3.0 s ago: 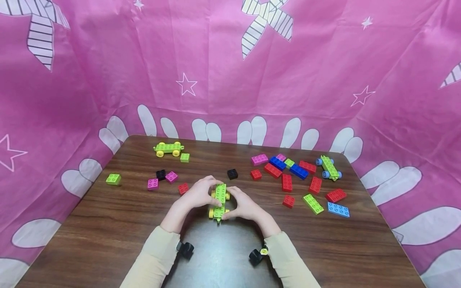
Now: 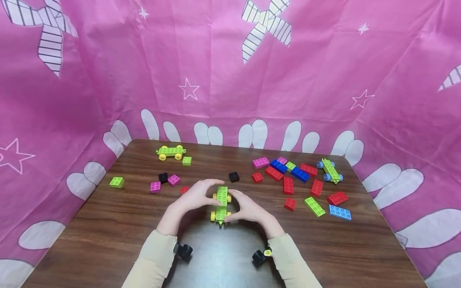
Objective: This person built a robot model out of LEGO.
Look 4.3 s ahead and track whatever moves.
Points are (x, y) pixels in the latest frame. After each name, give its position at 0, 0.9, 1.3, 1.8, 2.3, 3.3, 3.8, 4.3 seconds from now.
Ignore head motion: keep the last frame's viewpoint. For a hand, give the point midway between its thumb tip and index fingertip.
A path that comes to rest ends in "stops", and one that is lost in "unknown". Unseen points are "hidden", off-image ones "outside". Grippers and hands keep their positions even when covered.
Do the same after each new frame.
small red square LEGO brick: (185, 190) (185, 190) (187, 191) (187, 191) (187, 192) (203, 183) (214, 183) (220, 183)
left hand: (227, 194) (197, 191) (195, 194) (193, 194) (193, 194) (211, 183) (221, 185) (227, 185)

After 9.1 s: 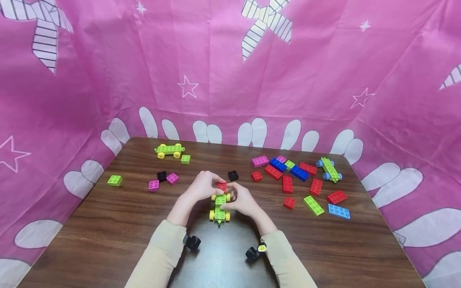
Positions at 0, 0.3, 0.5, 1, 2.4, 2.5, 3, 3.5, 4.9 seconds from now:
right hand: (226, 198) (226, 198) (226, 198) (226, 198) (226, 198) (226, 198) (226, 198) (229, 188) (220, 191)

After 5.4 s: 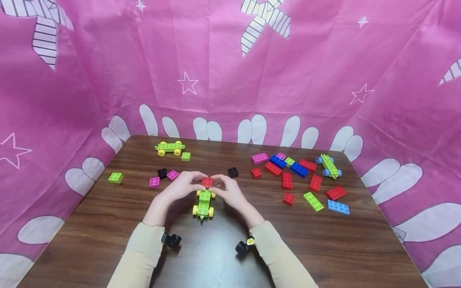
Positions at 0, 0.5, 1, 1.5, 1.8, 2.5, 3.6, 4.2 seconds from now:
green toy car base with yellow wheels: (205, 203) (198, 196) (195, 192) stops
lime green rectangular LEGO plate: (205, 194) (200, 188) (196, 183) stops
small red square LEGO brick: (207, 182) (201, 176) (197, 172) stops
left hand: (211, 184) (204, 177) (200, 173) (199, 172) (199, 172) (193, 167) (171, 148) (170, 147)
right hand: (213, 185) (207, 179) (202, 175) (202, 173) (203, 173) (207, 176) (214, 187) (217, 191)

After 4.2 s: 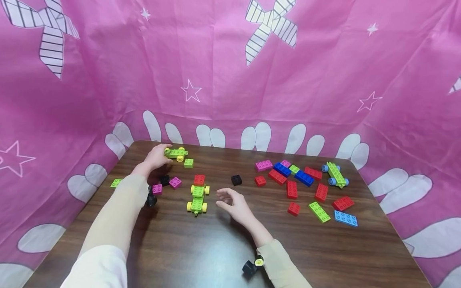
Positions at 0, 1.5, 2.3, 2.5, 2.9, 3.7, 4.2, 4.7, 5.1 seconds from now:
green toy car base with yellow wheels: (173, 154) (173, 155) (168, 150) (169, 148) (177, 146) (218, 172) (235, 183) (240, 195) (240, 201)
left hand: (173, 153) (175, 154) (170, 148) (171, 147) (180, 144) (225, 170) (241, 183) (246, 195) (246, 202)
right hand: (220, 200) (222, 201) (223, 198) (224, 197) (229, 193) (240, 185) (246, 189) (247, 196) (248, 202)

